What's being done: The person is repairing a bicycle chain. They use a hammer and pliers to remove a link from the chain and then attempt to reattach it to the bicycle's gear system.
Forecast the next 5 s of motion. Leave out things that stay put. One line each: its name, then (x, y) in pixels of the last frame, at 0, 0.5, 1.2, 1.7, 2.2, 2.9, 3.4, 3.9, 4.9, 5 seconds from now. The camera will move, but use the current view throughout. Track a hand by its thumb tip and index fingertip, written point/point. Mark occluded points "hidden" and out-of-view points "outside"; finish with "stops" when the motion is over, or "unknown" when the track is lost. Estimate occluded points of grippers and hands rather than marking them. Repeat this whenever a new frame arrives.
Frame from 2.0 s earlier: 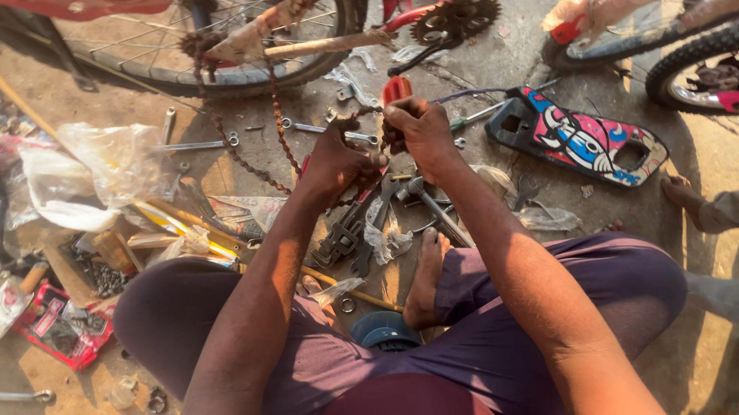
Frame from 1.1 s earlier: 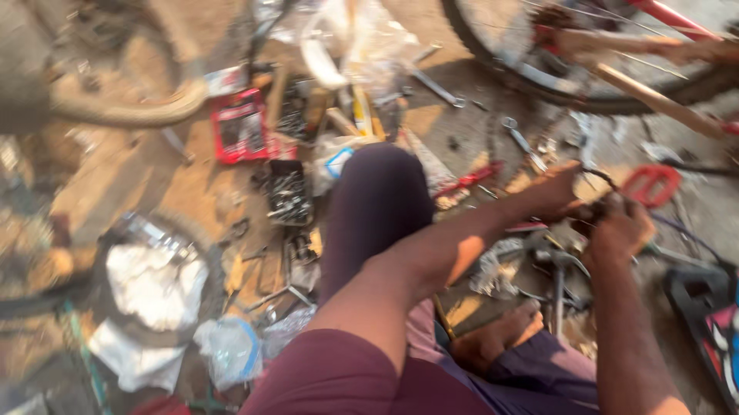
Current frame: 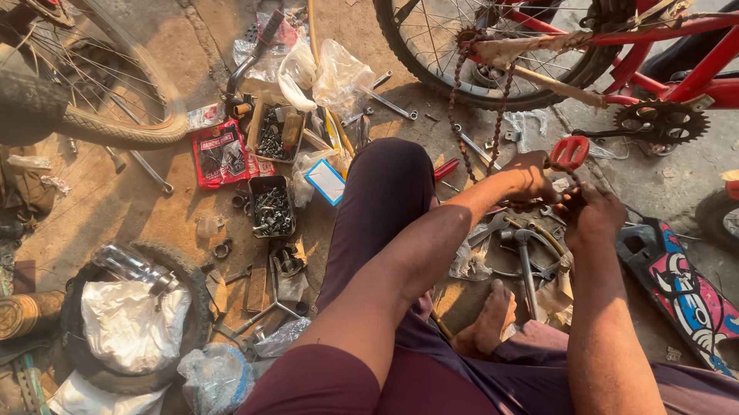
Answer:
rusty bicycle chain: (494, 161) (490, 177) (483, 201) (453, 168) (497, 173) (443, 165) (438, 170) (471, 148) (470, 138) (469, 137)
left hand: (557, 202)/(545, 181) (549, 240)/(563, 227) (552, 188)/(560, 178) (519, 174)/(525, 181) (524, 201)/(527, 182) (498, 209)/(492, 183) (494, 213)/(486, 207) (543, 143)/(539, 161) (551, 103)/(542, 124) (552, 102)/(541, 124)
right hand: (587, 186)/(586, 183) (611, 221)/(594, 222) (574, 171)/(539, 169) (511, 165)/(511, 165) (584, 217)/(582, 217) (544, 227)/(535, 221) (506, 226)/(504, 226) (594, 196)/(597, 190) (583, 116)/(586, 107) (580, 115)/(584, 109)

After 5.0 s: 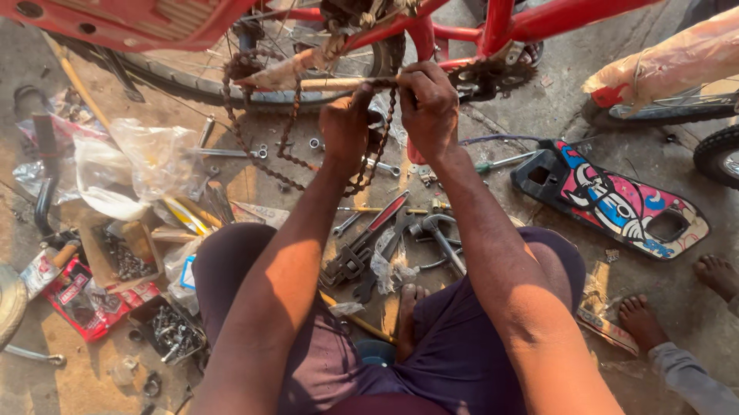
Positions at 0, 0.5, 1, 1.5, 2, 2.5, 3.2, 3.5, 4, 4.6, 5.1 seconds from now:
steel claw hammer: (449, 249) (449, 249) (449, 249) (449, 249) (449, 249) (456, 247) (480, 172) (463, 142) (454, 138) (455, 158) (396, 212)
left hand: (368, 83)/(376, 107) (371, 82)/(373, 119) (372, 80)/(379, 105) (373, 77)/(380, 99) (375, 80)/(376, 104) (383, 81)/(378, 114) (386, 81)/(378, 118) (387, 83)/(370, 121) (387, 84)/(367, 120) (387, 84)/(373, 116) (396, 81)/(377, 119)
right hand: (403, 83)/(400, 78) (401, 85)/(404, 49) (402, 86)/(401, 54) (403, 91)/(401, 59) (406, 90)/(404, 64) (451, 262)/(457, 251) (464, 179)/(473, 141) (440, 141)/(454, 82) (438, 140)/(441, 88) (443, 171)/(457, 134) (426, 158)/(427, 168)

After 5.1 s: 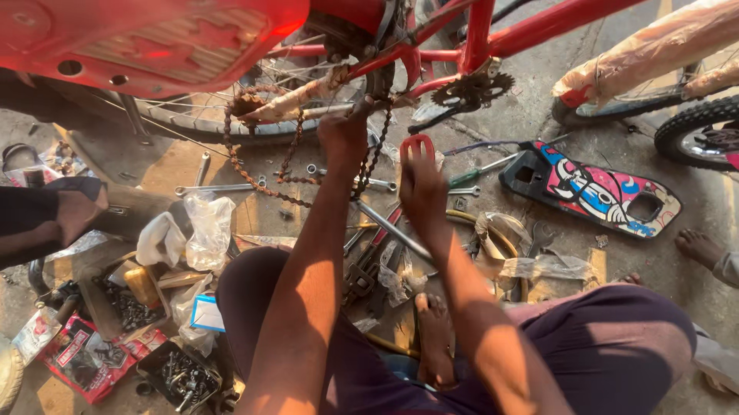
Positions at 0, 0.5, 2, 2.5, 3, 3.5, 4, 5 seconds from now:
rusty bicycle chain: (300, 180) (298, 184) (355, 170) (358, 174) (359, 173) (362, 174) (365, 173) (365, 166)
steel claw hammer: (387, 226) (387, 226) (387, 226) (387, 226) (387, 226) (387, 226) (417, 225) (513, 157)
left hand: (368, 102)/(356, 138) (363, 99)/(357, 133) (450, 94)/(453, 107) (451, 91)/(446, 101) (455, 96)/(443, 105) (459, 94)/(450, 97) (466, 92)/(454, 94) (468, 88)/(453, 96)
right hand: (407, 166)/(409, 175) (372, 102)/(384, 102) (480, 119)/(476, 96) (476, 107)/(472, 97) (479, 102)/(475, 92) (412, 217)/(409, 211) (450, 254)/(454, 243) (519, 183)/(535, 146)

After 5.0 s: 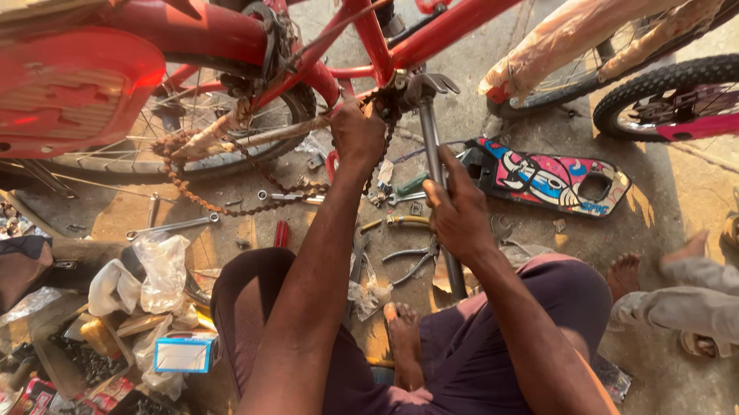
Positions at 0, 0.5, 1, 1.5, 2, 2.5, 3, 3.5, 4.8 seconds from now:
rusty bicycle chain: (291, 190) (291, 188) (293, 185) (286, 194) (291, 187) (290, 190) (289, 233) (273, 239) (271, 234)
steel claw hammer: (434, 159) (450, 154) (450, 149) (437, 152) (395, 240) (413, 257) stops
left hand: (377, 100)/(367, 109) (376, 99)/(366, 104) (374, 102)/(364, 108) (376, 92)/(345, 68) (379, 101)/(367, 108) (383, 94)/(372, 98) (377, 190)/(370, 195) (357, 191)/(356, 200) (348, 227)/(341, 221)
right hand: (430, 187)/(442, 148) (452, 183)/(462, 143) (449, 171)/(458, 131) (432, 171)/(442, 133) (400, 213)/(400, 214) (391, 106)/(394, 100) (386, 201)/(383, 197) (391, 199)/(376, 198) (380, 251)/(380, 247)

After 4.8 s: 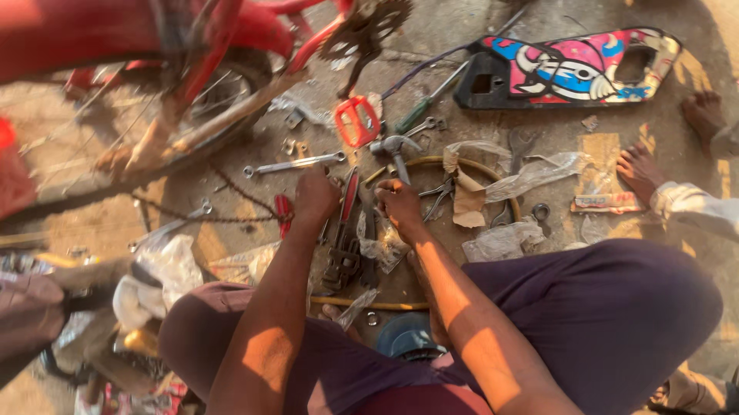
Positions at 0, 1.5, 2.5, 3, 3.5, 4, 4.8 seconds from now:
rusty bicycle chain: (248, 207) (271, 245) (260, 262) (256, 238) hidden hidden (230, 266)
left hand: (334, 177)/(324, 171) (355, 135)/(385, 146) (206, 258)/(218, 235) (200, 249)/(200, 238) unknown
right hand: (377, 193)/(376, 189) (513, 209)/(519, 177) (251, 234)/(241, 241) (257, 221)/(251, 220) unknown

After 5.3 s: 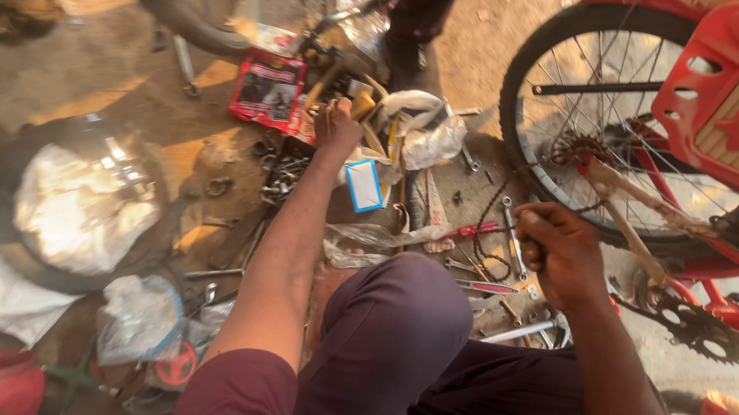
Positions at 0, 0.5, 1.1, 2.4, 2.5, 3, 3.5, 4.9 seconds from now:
rusty bicycle chain: (491, 225) (492, 201) (494, 220) (527, 221) (514, 230) stops
small yellow oil bottle with orange cap: (360, 106) (355, 103) (298, 167) (285, 203) stops
left hand: (359, 122)/(347, 104) (359, 107)/(347, 98) (302, 182)/(295, 167) (327, 95)/(338, 83) (321, 49)/(329, 38) (260, 33)/(265, 33) (264, 24)/(268, 13) (279, 20)/(287, 11)
right hand: (531, 219)/(521, 215) (505, 225)/(496, 223) (514, 231)/(509, 228) (445, 194)/(445, 193) (431, 200)/(432, 198) (407, 193)/(409, 194) (410, 212)/(412, 206) (411, 222)/(413, 220)

